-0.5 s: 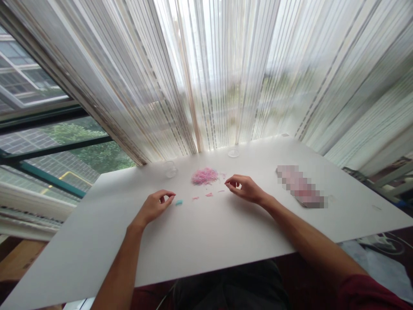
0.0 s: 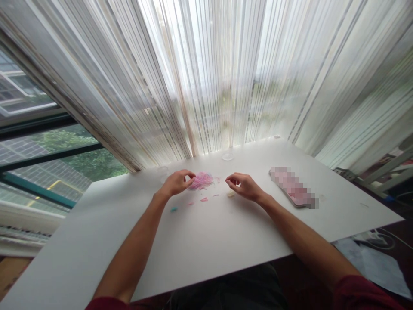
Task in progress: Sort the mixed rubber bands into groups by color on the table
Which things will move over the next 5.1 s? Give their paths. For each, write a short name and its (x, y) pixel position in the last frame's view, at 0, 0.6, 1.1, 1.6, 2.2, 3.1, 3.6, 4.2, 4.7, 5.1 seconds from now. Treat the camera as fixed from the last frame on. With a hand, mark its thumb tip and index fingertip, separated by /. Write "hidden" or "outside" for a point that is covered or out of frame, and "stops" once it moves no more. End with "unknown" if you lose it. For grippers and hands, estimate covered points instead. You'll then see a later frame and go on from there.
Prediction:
light blue paper clip: hidden hidden hidden (221, 184) (216, 194) (214, 196) (214, 198) (172, 211) stops
left hand: (195, 180)/(195, 179) (213, 184)/(215, 184) (213, 181)/(214, 182) (217, 185)/(218, 184) (212, 197)/(215, 194) (212, 198)/(213, 198) (211, 200)/(212, 198) (171, 211)/(171, 211) stops
right hand: (228, 182)/(226, 184) (232, 178)/(230, 180) (231, 179)/(229, 181) (224, 185)/(223, 186) (220, 195)/(219, 197) (217, 198)/(216, 198) (218, 199)/(215, 199) (218, 196)/(217, 198) stops

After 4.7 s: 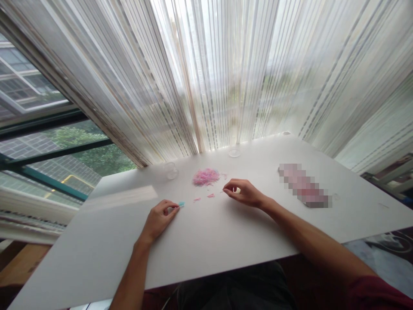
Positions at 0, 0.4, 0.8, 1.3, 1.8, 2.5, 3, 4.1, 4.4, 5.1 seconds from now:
left hand: (178, 208)/(179, 208) (177, 206)/(177, 206) (190, 181)/(190, 182) (215, 171)/(215, 171) (214, 172)/(216, 174) (212, 169)/(213, 170) (213, 172)/(215, 173) (209, 173)/(210, 174) stops
right hand: (226, 191)/(225, 194) (227, 190)/(226, 192) (232, 180)/(232, 183) (237, 175)/(236, 177) (238, 175)/(236, 177) (236, 176)/(234, 178) stops

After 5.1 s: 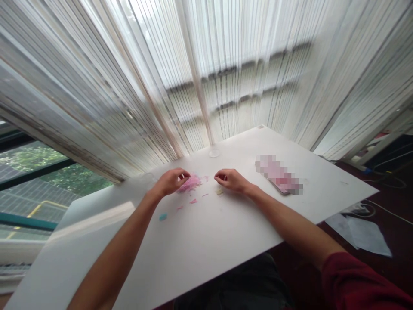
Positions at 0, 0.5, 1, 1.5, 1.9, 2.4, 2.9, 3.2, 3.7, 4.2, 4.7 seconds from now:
small bunch of mixed-color paper clips: (189, 177) (187, 196) (196, 218) (197, 221) (199, 222) (201, 221) (199, 220) (198, 223) stops
left hand: (188, 179)/(189, 180) (186, 197)/(188, 197) (194, 223)/(195, 217) (194, 222)/(197, 222) (194, 224)/(197, 224) (197, 225)/(199, 223) (195, 221)/(198, 221) (196, 223)/(198, 216) (198, 227)/(201, 221) (200, 221)/(200, 214) (199, 224)/(201, 221)
right hand: (217, 179)/(215, 182) (215, 181)/(214, 184) (203, 217)/(201, 217) (202, 223)/(203, 222) (207, 221)/(205, 224) (208, 220)/(206, 222) (207, 216)/(204, 218) (208, 219)/(201, 216) (210, 215)/(208, 217) (210, 212)/(208, 214) (206, 217)/(205, 220)

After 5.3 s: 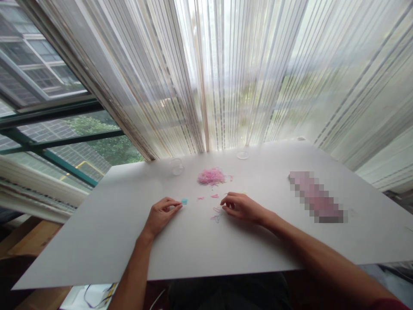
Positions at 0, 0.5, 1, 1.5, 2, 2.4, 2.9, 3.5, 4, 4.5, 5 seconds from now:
yellow paper clip: hidden hidden hidden hidden (224, 206) (231, 193) (228, 193) (228, 198) (226, 198) (250, 185) (246, 197)
left hand: (182, 206)/(181, 205) (182, 206)/(182, 205) (182, 206)/(182, 201) (185, 205)/(184, 199) (184, 205)/(183, 200) (187, 200)/(187, 196) (223, 200)/(224, 195) (224, 203)/(226, 202) (223, 201)/(225, 201) (216, 208)/(219, 208) (212, 209)/(217, 209)
right hand: (226, 209)/(222, 209) (227, 207)/(222, 208) (227, 207)/(223, 208) (228, 206)/(224, 207) (229, 207)/(225, 208) (235, 193)/(235, 195) (235, 196)/(234, 198) (233, 200)/(232, 200) (232, 201)/(230, 202) (251, 185)/(251, 188) (251, 197)/(252, 199)

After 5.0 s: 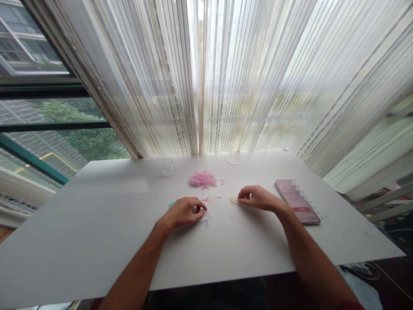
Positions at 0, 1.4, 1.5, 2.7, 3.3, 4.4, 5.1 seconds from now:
left hand: (201, 212)/(206, 213) (199, 211)/(202, 212) (199, 207)/(201, 208) (207, 206)/(209, 207) (204, 201)/(203, 202) (204, 206)/(206, 206) (202, 222)/(203, 225)
right hand: (240, 201)/(240, 203) (235, 205)/(242, 207) (234, 203)/(240, 205) (216, 207)/(214, 208) (218, 205)/(216, 206) (217, 211)/(215, 211) (216, 220)/(214, 221)

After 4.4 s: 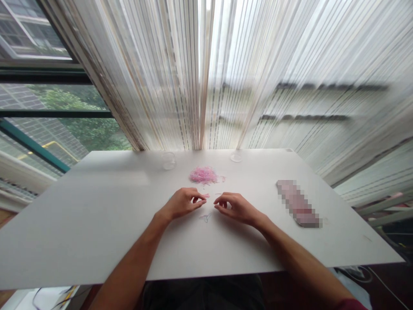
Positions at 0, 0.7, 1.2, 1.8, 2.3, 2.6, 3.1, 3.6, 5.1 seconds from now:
pink paper clip: hidden hidden (207, 213) (203, 208) (189, 198) (191, 198) hidden hidden hidden
purple paper clip: hidden hidden hidden hidden hidden hidden hidden (210, 218) (212, 205)
left hand: (205, 202)/(207, 202) (201, 217)/(203, 220) (204, 216)/(204, 217) (200, 209)/(201, 210) (187, 197)/(187, 198) (188, 197)/(187, 199) (192, 200)/(191, 200) (205, 217)/(205, 218) (208, 206)/(207, 207)
right hand: (218, 207)/(215, 207) (216, 216)/(213, 217) (213, 215)/(211, 216) (214, 211)/(211, 210) (214, 211)/(212, 212) (214, 211)/(212, 212) (217, 216)/(214, 216) (216, 222)/(215, 222) (218, 207)/(216, 208)

